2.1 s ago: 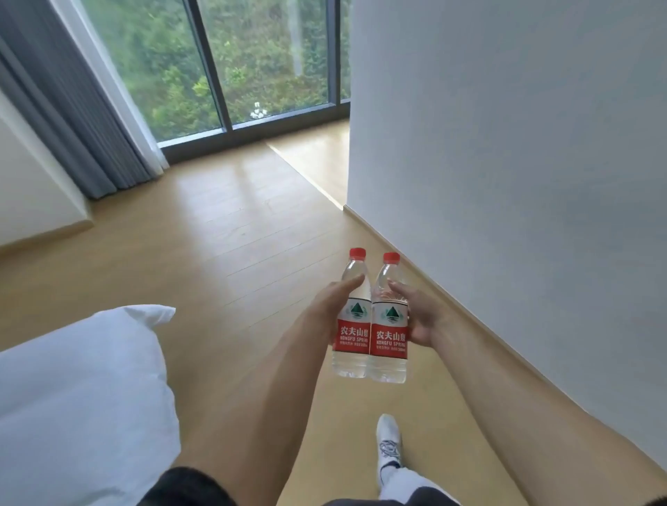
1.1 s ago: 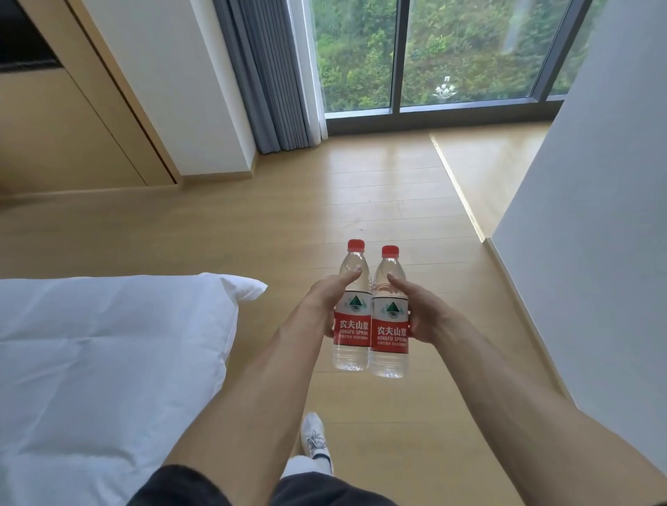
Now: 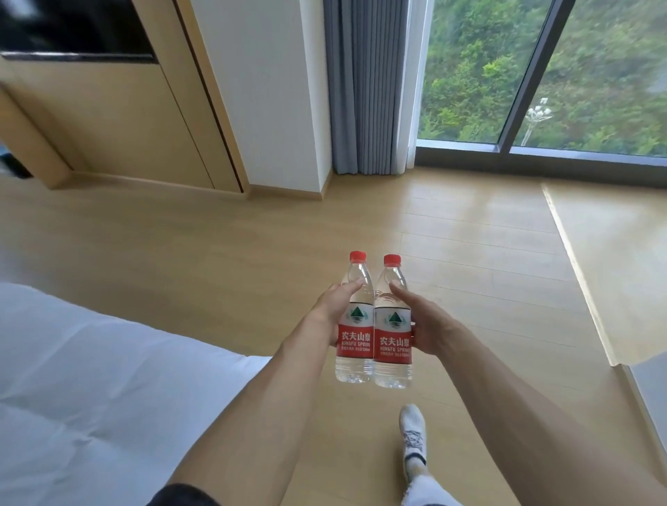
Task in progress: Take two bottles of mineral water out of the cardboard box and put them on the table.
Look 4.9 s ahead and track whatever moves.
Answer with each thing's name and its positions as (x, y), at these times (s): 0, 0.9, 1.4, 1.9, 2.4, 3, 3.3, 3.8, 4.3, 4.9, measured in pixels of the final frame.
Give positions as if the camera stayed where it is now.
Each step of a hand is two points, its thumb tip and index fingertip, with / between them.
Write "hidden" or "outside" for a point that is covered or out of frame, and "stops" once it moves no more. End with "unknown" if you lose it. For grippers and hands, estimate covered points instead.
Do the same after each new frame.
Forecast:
red-capped water bottle: (355, 321) (300, 238) (229, 200) (179, 188) (151, 164) (117, 160) (65, 159) outside outside outside
red-capped water bottle: (392, 326) (327, 230) (253, 195) (203, 185) (170, 159) (134, 153) (81, 148) (1, 163) outside outside
left hand: (367, 281)/(361, 289) (299, 201)/(302, 222) (225, 169)/(230, 189) (173, 159)/(180, 178) (141, 140)/(146, 159) (103, 138)/(109, 155) (46, 137)/(54, 155) outside outside outside
right hand: (384, 285)/(378, 303) (311, 201)/(308, 226) (237, 171)/(242, 191) (185, 164)/(192, 182) (151, 142)/(159, 160) (111, 137)/(120, 155) (55, 133)/(66, 151) outside outside outside

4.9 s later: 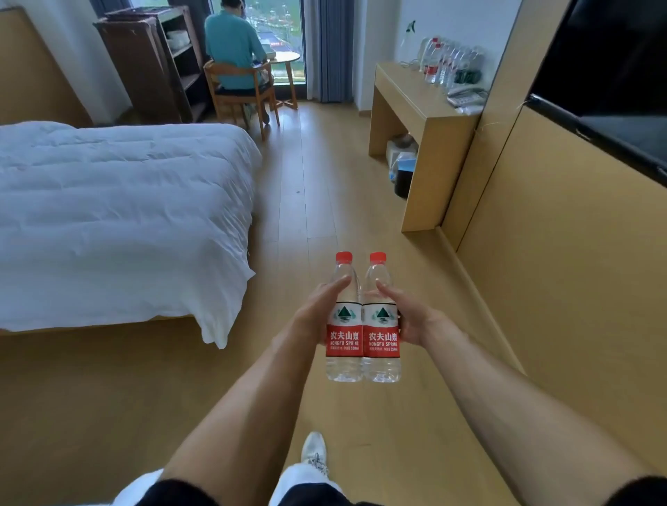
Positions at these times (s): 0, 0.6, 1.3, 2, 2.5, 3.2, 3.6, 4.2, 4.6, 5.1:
red-capped water bottle: (344, 320) (316, 212) (312, 156) (316, 129) (302, 105) (312, 77) (321, 75) (326, 63) (332, 56) (341, 47)
red-capped water bottle: (380, 321) (346, 216) (333, 160) (333, 133) (316, 107) (324, 81) (332, 78) (335, 64) (341, 60) (349, 46)
left hand: (355, 278)/(350, 294) (323, 180)/(322, 195) (315, 132)/(313, 146) (320, 110)/(318, 120) (306, 86)/(305, 98) (316, 61)/(313, 71) (325, 61)/(323, 70) (330, 50)/(329, 57) (336, 46)/(336, 51) (343, 43)/(343, 42)
right hand: (370, 283)/(364, 298) (341, 185)/(341, 201) (329, 138)/(327, 148) (329, 115)/(328, 124) (314, 91)/(314, 100) (322, 66)/(321, 75) (331, 65)/(330, 73) (336, 52)/(337, 59) (341, 49)/(343, 55) (347, 39)/(351, 42)

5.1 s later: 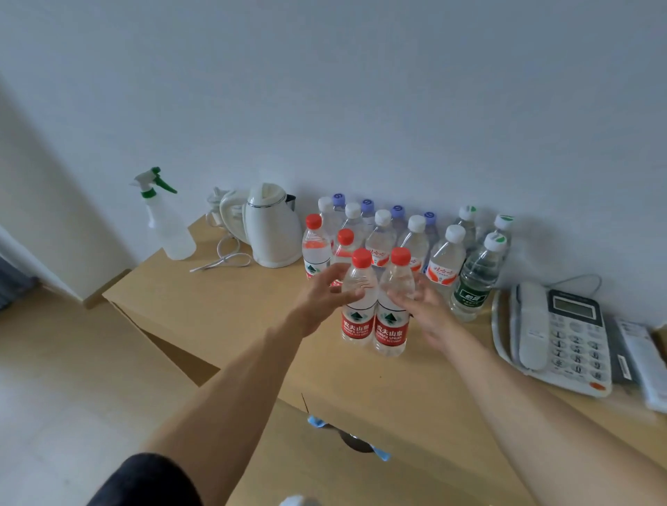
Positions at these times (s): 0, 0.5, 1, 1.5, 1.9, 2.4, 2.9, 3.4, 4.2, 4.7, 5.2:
red-capped water bottle: (359, 302) (369, 239) (384, 198) (435, 179) (463, 176) (473, 185) (469, 162) (459, 160) (479, 168) (485, 168) (510, 179)
red-capped water bottle: (394, 305) (397, 240) (407, 203) (446, 189) (469, 190) (488, 195) (482, 168) (474, 168) (493, 173) (502, 173) (527, 188)
left hand: (366, 291)/(360, 270) (368, 227)/(368, 211) (388, 175)/(390, 160) (443, 154)/(444, 148) (474, 150)/(476, 143) (488, 162)/(489, 155) (481, 142)/(480, 132) (471, 140)/(470, 129) (491, 145)/(493, 137) (499, 146)/(499, 138) (529, 158)/(528, 149)
right hand: (384, 287)/(394, 268) (389, 236)/(398, 211) (400, 198)/(414, 178) (439, 181)/(459, 167) (468, 182)/(487, 170) (488, 190)/(508, 187) (483, 165)/(499, 157) (473, 162)/(492, 159) (494, 168)/(513, 162) (502, 169)/(523, 164) (526, 186)/(554, 182)

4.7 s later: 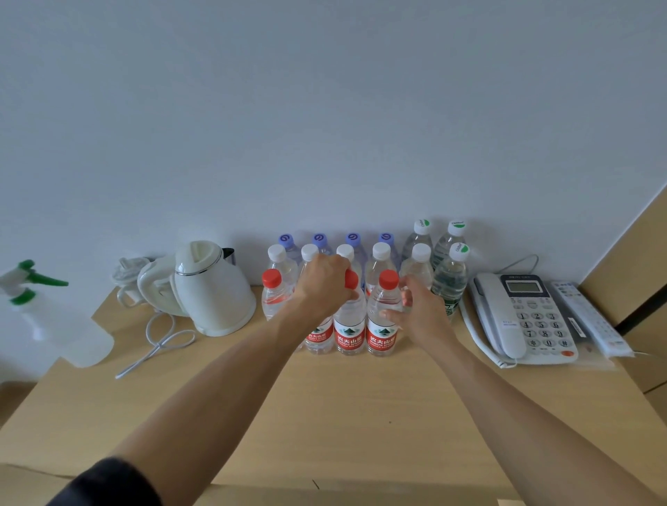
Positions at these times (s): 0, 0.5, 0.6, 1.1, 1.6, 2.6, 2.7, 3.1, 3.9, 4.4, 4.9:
red-capped water bottle: (349, 316) (398, 314) (400, 315) (365, 302) (365, 302) hidden hidden hidden hidden hidden hidden
red-capped water bottle: (384, 314) (434, 318) (435, 318) (396, 301) (396, 301) hidden hidden hidden hidden hidden hidden
left hand: (356, 290)/(342, 277) (410, 287)/(396, 276) (415, 269)/(398, 266) (409, 205)/(398, 196) (371, 235)/(367, 220) (349, 277)/(350, 263) (347, 282)/(350, 268) (386, 307)/(387, 294) outside outside outside
right hand: (382, 311)/(395, 289) (432, 316)/(447, 292) (438, 317)/(449, 293) (466, 253)/(472, 250) (410, 258)/(421, 251) (388, 296)/(406, 281) (389, 302)/(407, 286) (436, 338)/(460, 324) outside unknown

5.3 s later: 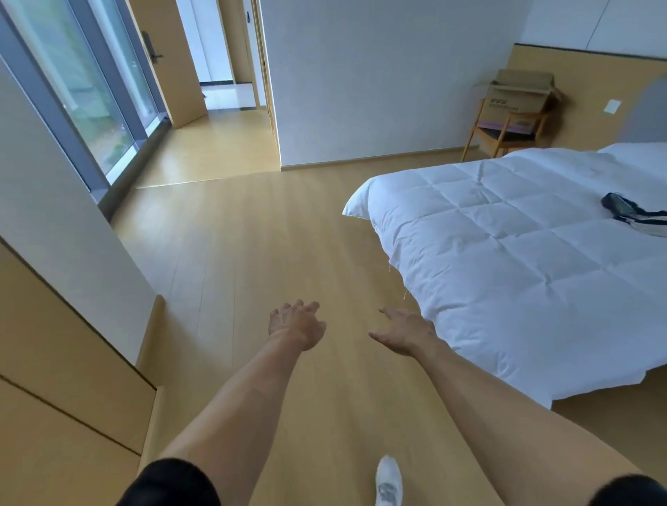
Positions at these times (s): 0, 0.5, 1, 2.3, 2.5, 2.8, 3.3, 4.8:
left hand: (324, 319)/(316, 305) (334, 254)/(327, 246) (356, 207)/(348, 204) (337, 133)/(334, 132) (340, 126)/(336, 126) (335, 124)/(331, 124) (332, 110)/(330, 111) (336, 95)/(334, 96)
right hand: (370, 329)/(381, 308) (369, 266)/(376, 256) (385, 217)/(388, 212) (353, 141)/(358, 140) (353, 134)/(357, 132) (350, 129)/(352, 129) (346, 112)/(350, 111) (342, 95)/(346, 96)

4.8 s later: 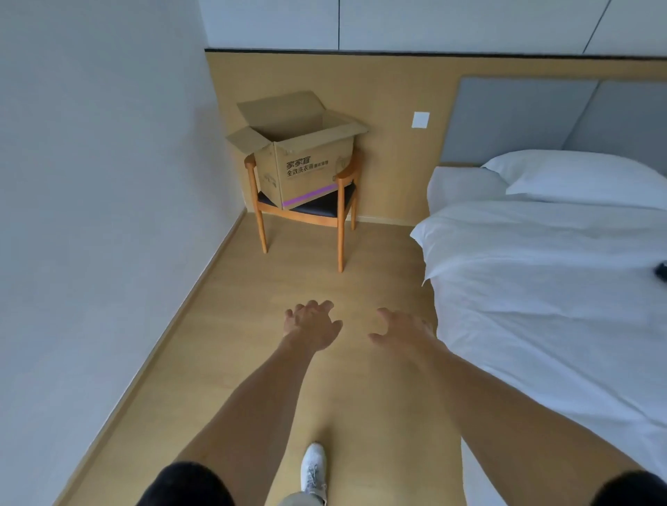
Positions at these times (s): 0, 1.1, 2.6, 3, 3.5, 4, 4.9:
red-capped water bottle: hidden hidden (648, 174) (648, 174) (648, 174) outside (656, 163)
left hand: (339, 320)/(330, 307) (414, 193)/(412, 190) (653, 139)/(655, 139) outside outside outside outside
right hand: (369, 332)/(379, 309) (437, 207)/(448, 204) (666, 147)/outside outside outside outside outside

